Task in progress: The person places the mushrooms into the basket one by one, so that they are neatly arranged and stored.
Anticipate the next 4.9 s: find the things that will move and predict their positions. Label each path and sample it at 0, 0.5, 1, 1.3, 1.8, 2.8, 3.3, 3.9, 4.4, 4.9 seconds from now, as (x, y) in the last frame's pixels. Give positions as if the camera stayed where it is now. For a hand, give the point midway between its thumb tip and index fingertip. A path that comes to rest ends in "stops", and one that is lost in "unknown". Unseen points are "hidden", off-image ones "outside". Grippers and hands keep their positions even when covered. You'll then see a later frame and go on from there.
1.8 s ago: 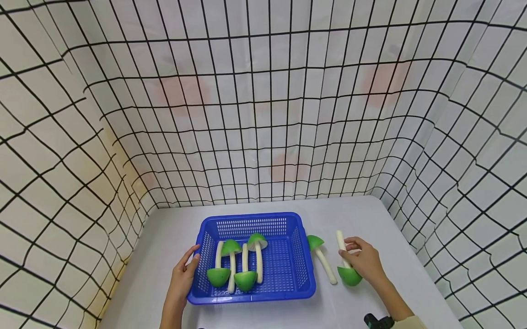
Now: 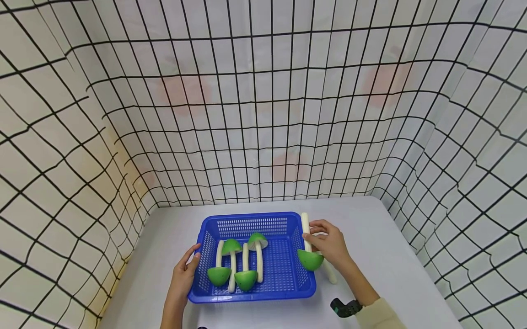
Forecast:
green-capped toy mushroom: (308, 246) (296, 247) (287, 249) (284, 251) (280, 254) (275, 263) (272, 268) stops
right hand: (311, 229) (299, 231) (290, 234) (287, 237) (283, 240) (277, 249) (275, 254) stops

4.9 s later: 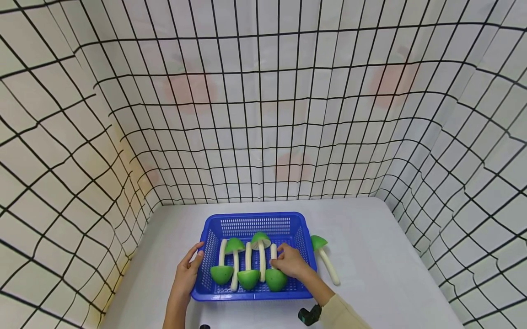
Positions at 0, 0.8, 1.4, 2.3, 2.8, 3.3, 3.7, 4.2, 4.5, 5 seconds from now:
right hand: (279, 255) (283, 247) (301, 238) (323, 240) (329, 242) (333, 247) (332, 252) (330, 257) stops

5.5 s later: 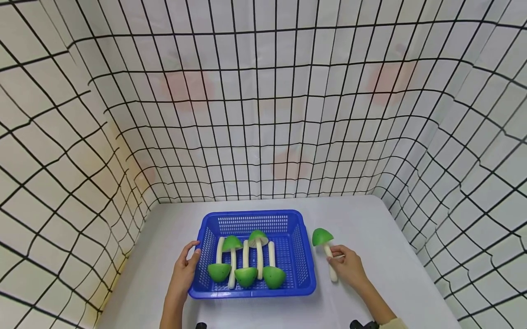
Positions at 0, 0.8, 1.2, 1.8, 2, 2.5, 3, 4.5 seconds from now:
green-capped toy mushroom: (329, 252) (326, 239) (317, 235) (305, 231) (300, 232) (293, 235) (287, 239) (284, 251)
right hand: (333, 254) (331, 242) (322, 236) (310, 232) (305, 233) (298, 237) (291, 241) (286, 246)

